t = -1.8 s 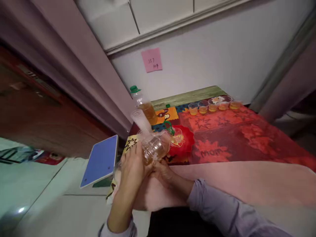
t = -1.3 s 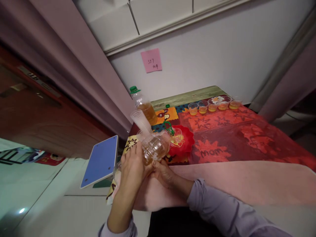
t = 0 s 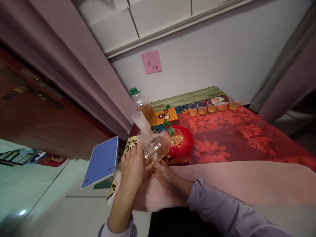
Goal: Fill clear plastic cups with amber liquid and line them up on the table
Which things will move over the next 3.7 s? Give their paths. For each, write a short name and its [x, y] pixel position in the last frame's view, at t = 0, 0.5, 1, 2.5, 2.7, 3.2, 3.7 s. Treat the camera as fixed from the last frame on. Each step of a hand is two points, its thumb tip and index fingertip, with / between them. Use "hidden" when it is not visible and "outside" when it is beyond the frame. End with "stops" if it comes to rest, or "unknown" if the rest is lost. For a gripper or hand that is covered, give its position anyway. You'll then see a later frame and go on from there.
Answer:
open plastic jug with green handle: [151, 151] [151, 150] [151, 151] [151, 151] [151, 151] [151, 148] [120, 169]
left hand: [149, 161]/[141, 142] [149, 161]/[141, 142] [149, 161]/[141, 142] [149, 161]/[141, 143] [150, 162]/[141, 143] [154, 163]/[137, 145] [127, 177]/[109, 171]
right hand: [151, 163]/[149, 154] [151, 162]/[149, 153] [151, 162]/[148, 153] [151, 163]/[149, 154] [151, 163]/[148, 154] [149, 167]/[150, 152] [145, 173]/[146, 164]

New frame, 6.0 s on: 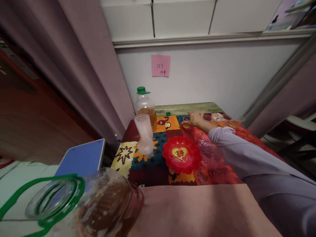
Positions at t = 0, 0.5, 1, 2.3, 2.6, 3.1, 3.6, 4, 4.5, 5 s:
open plastic jug with green handle: hidden [110, 199] [112, 197] [110, 192] [123, 178] [153, 161] [157, 159] [157, 161] [159, 161] [160, 160]
right hand: [183, 122]/[188, 116] [148, 152]/[145, 147] [149, 150]/[149, 148] [154, 185]/[156, 168] [139, 208]/[137, 171] [156, 194]/[145, 166] [157, 186]/[147, 166] [157, 186]/[149, 168] [160, 184]/[149, 171] [163, 182]/[149, 171]

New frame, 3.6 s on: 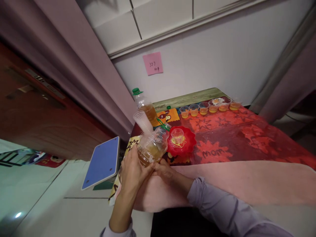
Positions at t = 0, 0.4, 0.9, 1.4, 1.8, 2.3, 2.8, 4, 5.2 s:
left hand: [152, 162]/[138, 144] [153, 161]/[142, 144] [152, 160]/[141, 141] [153, 159]/[143, 140] stops
right hand: [150, 164]/[146, 152] [152, 165]/[148, 154] [153, 163]/[147, 155] [154, 162]/[147, 155] stops

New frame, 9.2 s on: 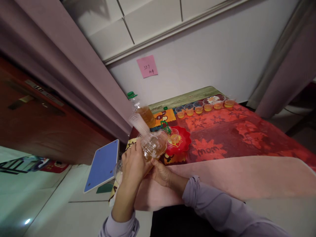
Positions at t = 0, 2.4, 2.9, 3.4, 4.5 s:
open plastic jug with green handle: [151, 147] hidden hidden [121, 170] hidden
small clear plastic cup: [174, 137] [197, 115] [232, 106] [235, 107] [235, 107]
right hand: [150, 160]/[144, 157] [194, 114]/[201, 111] [227, 105]/[238, 103] [206, 105]/[213, 97] [146, 142]/[147, 142]

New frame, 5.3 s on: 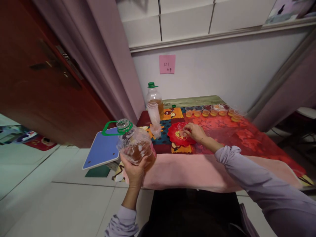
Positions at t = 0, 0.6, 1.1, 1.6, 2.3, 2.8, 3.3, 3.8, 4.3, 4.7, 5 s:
open plastic jug with green handle: [137, 147] [137, 144] [145, 137] [157, 132] [160, 133] [162, 132] stops
left hand: [146, 154]/[126, 148] [145, 152]/[129, 145] [152, 148]/[133, 136] [160, 144]/[144, 129] [157, 145]/[149, 127] [157, 143]/[151, 126] [158, 142]/[153, 125] [159, 141]/[155, 124] [160, 141]/[155, 125] stops
right hand: [185, 130]/[183, 131] [153, 150]/[155, 139] [150, 152]/[153, 144] [156, 146]/[155, 138] [159, 145]/[154, 141] [161, 142]/[156, 139] [162, 142]/[156, 139] stops

